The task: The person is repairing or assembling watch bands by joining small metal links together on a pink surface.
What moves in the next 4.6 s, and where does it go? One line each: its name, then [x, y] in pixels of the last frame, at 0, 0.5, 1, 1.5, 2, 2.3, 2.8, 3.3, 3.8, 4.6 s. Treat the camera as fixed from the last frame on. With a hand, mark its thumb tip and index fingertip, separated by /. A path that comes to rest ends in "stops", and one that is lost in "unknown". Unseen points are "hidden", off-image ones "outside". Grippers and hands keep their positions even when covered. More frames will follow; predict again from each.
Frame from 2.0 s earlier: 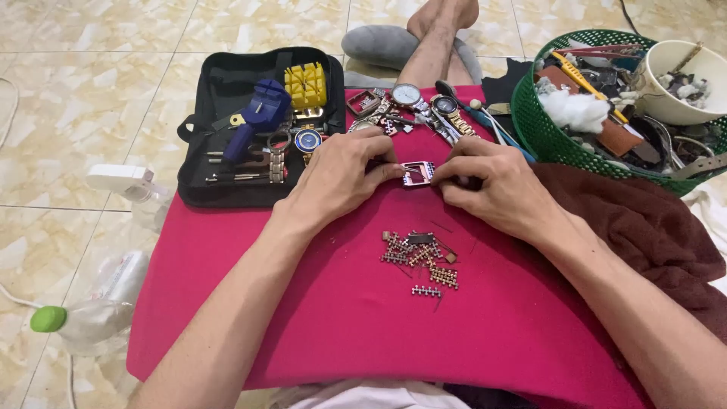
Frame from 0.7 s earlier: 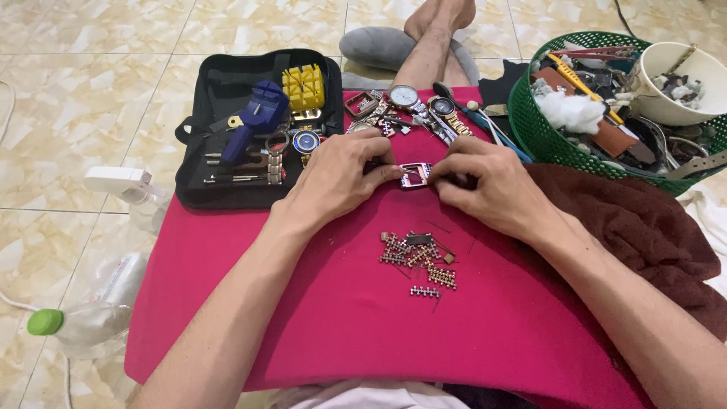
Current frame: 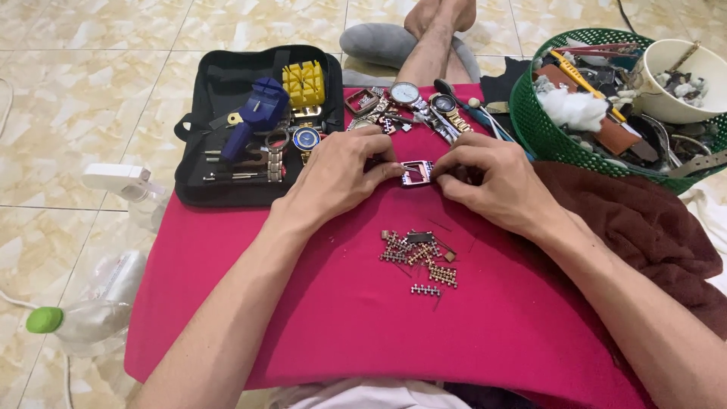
right hand: [444, 180]/[436, 173] [441, 188]/[435, 179] [442, 181]/[438, 171] [438, 183]/[435, 170] [432, 179]/[433, 168] [438, 178]/[435, 169] [435, 181]/[439, 170] [435, 179]/[440, 170] [430, 184]/[440, 175] [425, 187]/[435, 177]

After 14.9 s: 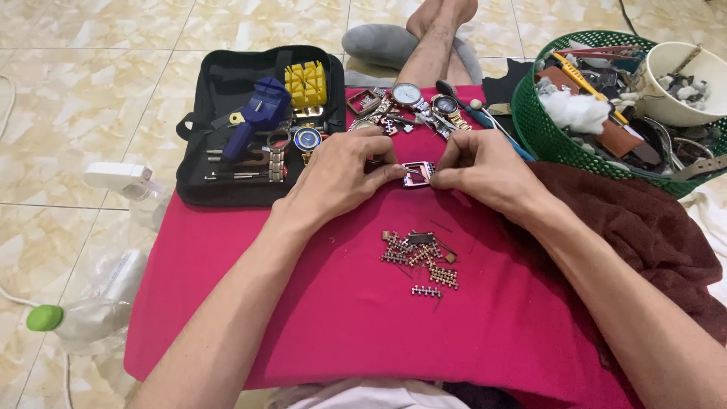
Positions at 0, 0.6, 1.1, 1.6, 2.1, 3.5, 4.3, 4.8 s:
right hand: [436, 183]/[434, 173] [435, 185]/[437, 173] [438, 183]/[441, 172] [434, 184]/[437, 172] [436, 186]/[439, 173] [444, 172]/[448, 162] [429, 189]/[430, 178] [437, 180]/[438, 165]

